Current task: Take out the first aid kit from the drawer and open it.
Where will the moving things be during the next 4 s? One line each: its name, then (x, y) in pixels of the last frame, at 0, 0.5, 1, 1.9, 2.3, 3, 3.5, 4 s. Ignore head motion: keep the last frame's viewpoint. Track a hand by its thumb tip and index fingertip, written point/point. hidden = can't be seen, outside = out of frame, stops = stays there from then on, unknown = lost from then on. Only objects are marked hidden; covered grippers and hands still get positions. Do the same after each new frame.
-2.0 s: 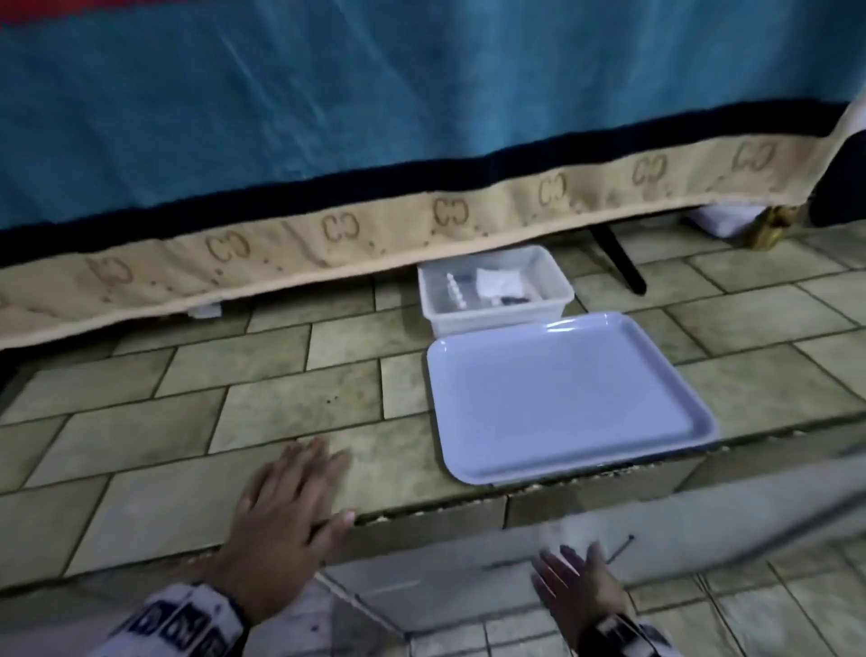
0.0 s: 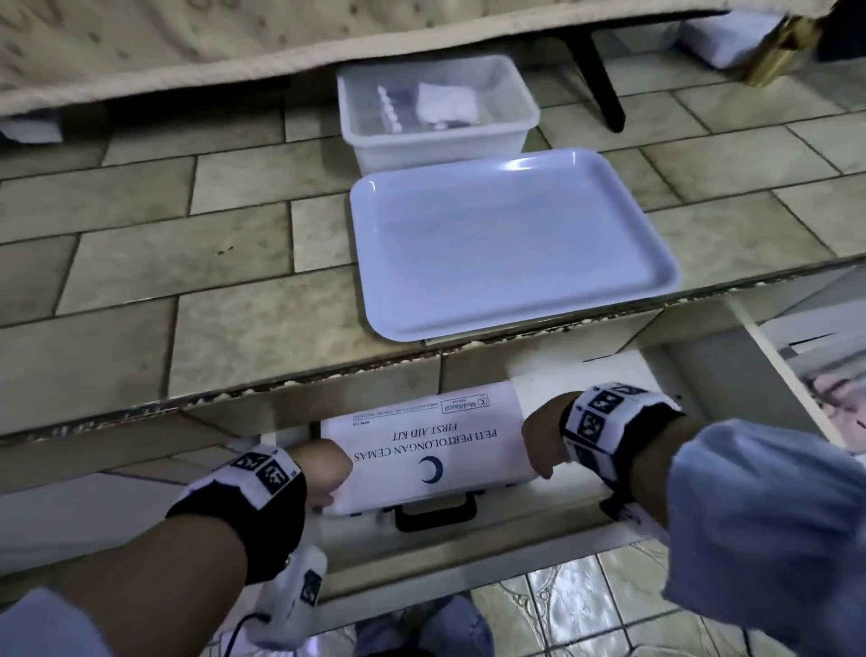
white wooden drawer: (568, 494) (568, 494) (568, 494) (568, 494) (517, 465) (357, 442) hidden hidden
white first aid kit box: hidden (440, 481) (148, 511) (91, 245) (91, 245) (91, 245) (88, 211) (97, 148)

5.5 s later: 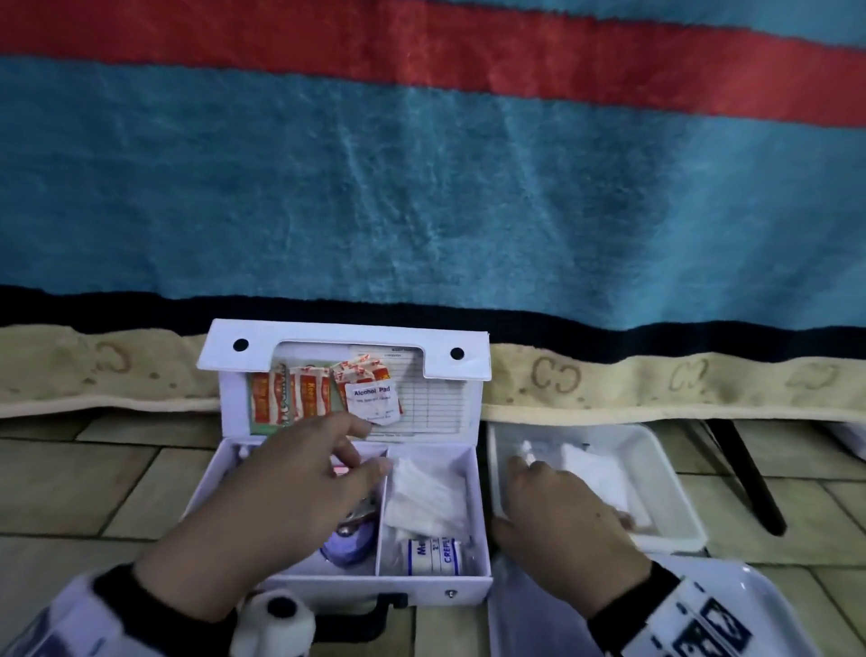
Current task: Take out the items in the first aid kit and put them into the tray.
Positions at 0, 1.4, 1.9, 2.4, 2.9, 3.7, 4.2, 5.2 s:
white plastic tub of supplies: (602, 485) (604, 487) (635, 478) (607, 485) (595, 481) (586, 487) stops
clear plastic lid: (602, 478) (808, 414) (740, 491) (603, 576) (609, 545) (605, 562) hidden hidden
left hand: (394, 455)/(385, 427) (526, 527)/(544, 535) (545, 518)/(560, 525) (533, 511)/(539, 507) (524, 500)/(533, 502) (295, 635)/(314, 587) (240, 588)/(227, 599) (243, 573)/(224, 586)
right hand: (501, 498)/(507, 466) outside (765, 517)/(756, 516) (695, 559)/(708, 561) (690, 555)/(709, 572) outside/(557, 619) (516, 638)/(506, 569) (345, 547)/(343, 539)

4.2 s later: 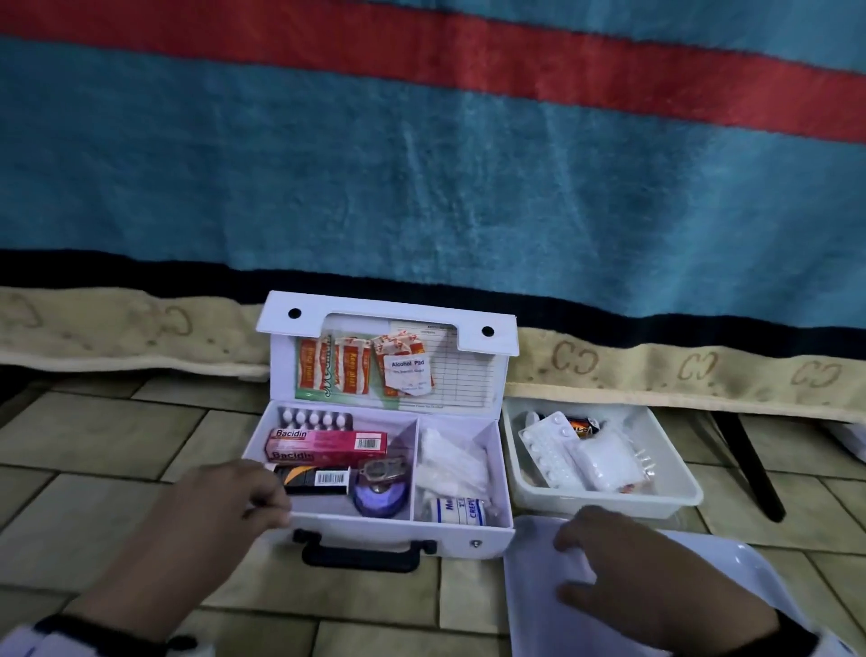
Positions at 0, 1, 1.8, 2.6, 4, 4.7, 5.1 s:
purple tape roll: (380, 494) (378, 488) (562, 583) stops
small folding scissors: (383, 470) (383, 470) (383, 470) (367, 486) hidden (559, 557) (559, 557)
black tube with white cap: (309, 480) (309, 480) (309, 480) (309, 480) (315, 490) (679, 565) (646, 562)
left hand: (291, 525)/(284, 529) (293, 512)/(282, 518) (285, 518)/(284, 520) (290, 508)/(286, 510) (278, 497)/(292, 506) (289, 513)/(280, 523) (292, 513)/(283, 519)
right hand: (536, 579)/(525, 526) (386, 494)/(382, 489) (533, 522)/(531, 518) (375, 490)/(378, 482) (324, 483)/(342, 476) (711, 568)/(720, 576) (668, 547)/(694, 591)

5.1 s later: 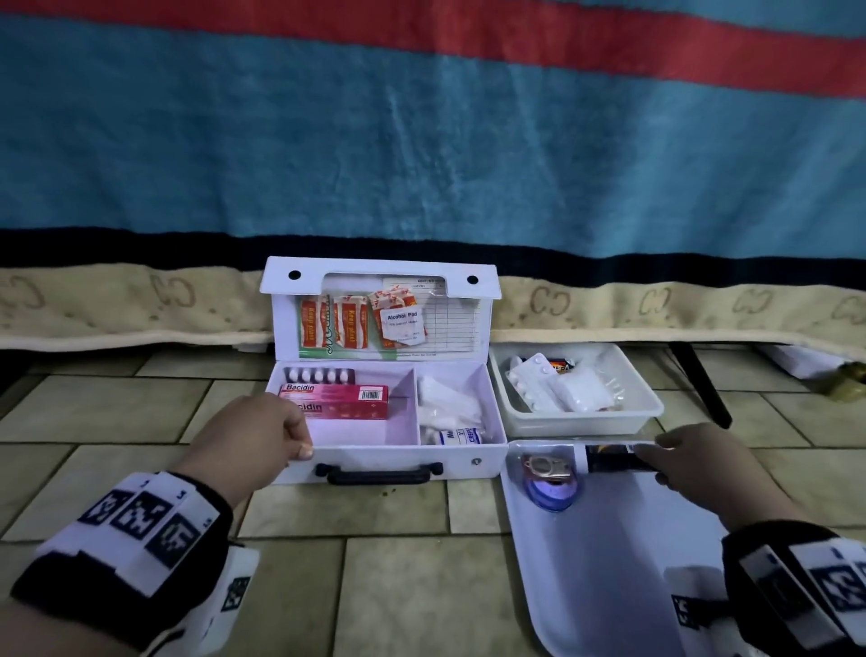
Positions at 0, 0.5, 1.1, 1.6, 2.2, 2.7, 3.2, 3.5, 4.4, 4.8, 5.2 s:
pink Bacidin box: (334, 401) (334, 401) (381, 383) (765, 501) (740, 506) stops
blister pack of white pills: (319, 375) (319, 375) (319, 375) (319, 375) (319, 375) (319, 375) (309, 386) (307, 390) (593, 548) (565, 565) (565, 565)
crepe bandage roll with blue label: (453, 436) (453, 436) (453, 436) (453, 436) (453, 436) (453, 436) (453, 436) (453, 436) (453, 436) (453, 436) (471, 418)
left hand: (311, 451)/(307, 452) (308, 449)/(305, 454) (305, 449)/(302, 456) (307, 458)/(302, 461) (311, 454)/(309, 454) (298, 442)/(303, 450) (296, 441)/(308, 445) (299, 444)/(302, 436) (308, 457)/(305, 461) (313, 451)/(306, 456) (311, 449)/(306, 454)
right hand: (636, 448)/(658, 479) (375, 418)/(378, 413) (412, 388)/(408, 381) (790, 540)/(786, 526) (467, 406)/(452, 389) (317, 408)/(320, 386) (340, 371)/(328, 363) (347, 362)/(345, 354) (624, 568)/(621, 581) (528, 444)/(522, 449) (454, 428)/(464, 440)

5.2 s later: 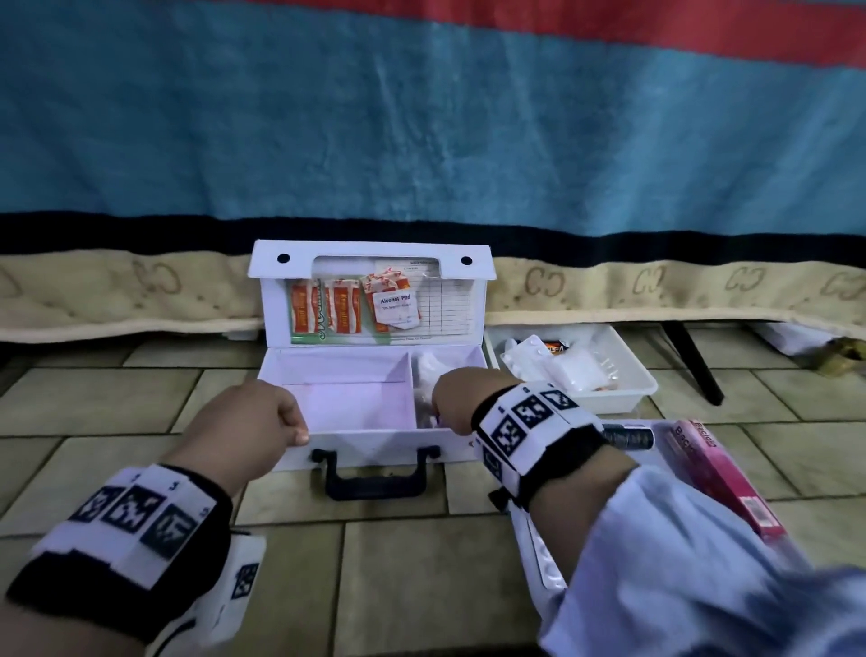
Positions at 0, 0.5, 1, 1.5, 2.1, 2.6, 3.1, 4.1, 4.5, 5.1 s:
crepe bandage roll with blue label: (468, 400) (496, 370) (692, 445) hidden hidden (687, 462) stops
wrapped white gauze roll: (432, 370) (432, 370) (432, 370) (432, 370) (614, 400) hidden hidden hidden hidden hidden
packet of cotton buds: (447, 403) (447, 403) (447, 403) (447, 403) (447, 403) (447, 403) (506, 445) (602, 513) hidden hidden
flat white gauze pad: hidden hidden (454, 396) (454, 396) (454, 396) (454, 396) (454, 396) (454, 396) (454, 396) (491, 379)
right hand: (450, 411)/(460, 423) (496, 352)/(496, 372) (683, 455)/(711, 469) (476, 386)/(468, 387) (615, 418)/(641, 402) (514, 401)/(506, 405) (457, 414)/(458, 434) (614, 453)/(596, 463) (486, 376)/(472, 390) (486, 375)/(478, 363)

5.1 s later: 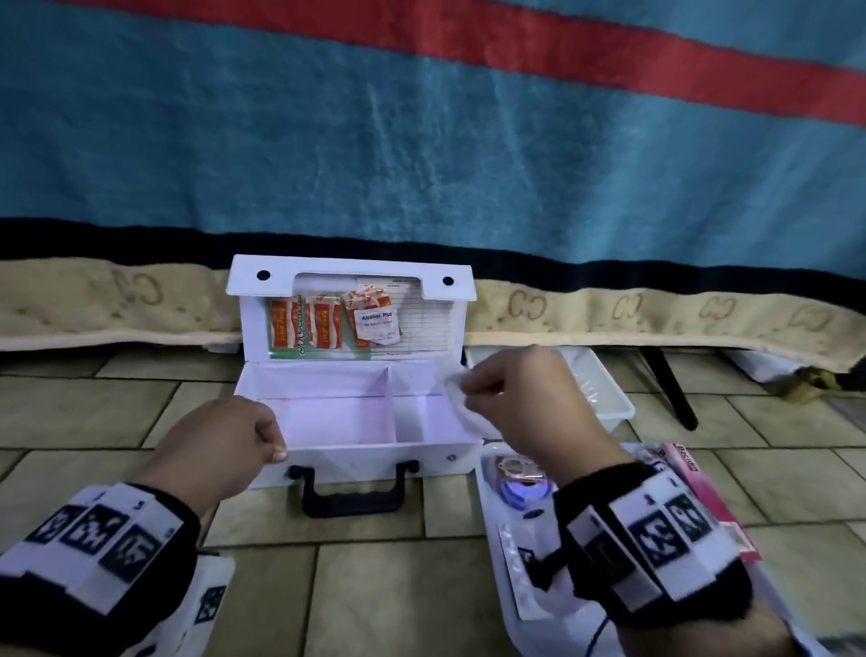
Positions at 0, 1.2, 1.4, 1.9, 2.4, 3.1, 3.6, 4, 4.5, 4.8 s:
flat white gauze pad: (470, 402) hidden hidden hidden hidden (704, 498) stops
white alcohol pad sachet: (377, 324) (377, 324) (377, 324) (378, 329) (390, 286) (665, 465) (665, 598) (635, 606) stops
bunch of orange plasters: (367, 301) (367, 301) (367, 301) (366, 305) (383, 279) (620, 450) (583, 484) (600, 511) (625, 542) (633, 521)
left hand: (282, 451)/(277, 458) (282, 451)/(275, 455) (281, 445)/(277, 453) (278, 441)/(274, 451) (283, 441)/(277, 448) (637, 463)/(657, 445) (584, 483)/(599, 483) (594, 506)/(612, 511) (623, 538)/(635, 543) (627, 504)/(638, 508)
right hand: (466, 397)/(459, 384) (451, 361)/(427, 329) (435, 312)/(411, 267) (375, 315)/(372, 278) (393, 273)/(390, 271) (664, 453)/(670, 458) (659, 581)/(668, 595) (694, 558)/(679, 566) (654, 556)/(666, 545) (680, 558)/(687, 559)

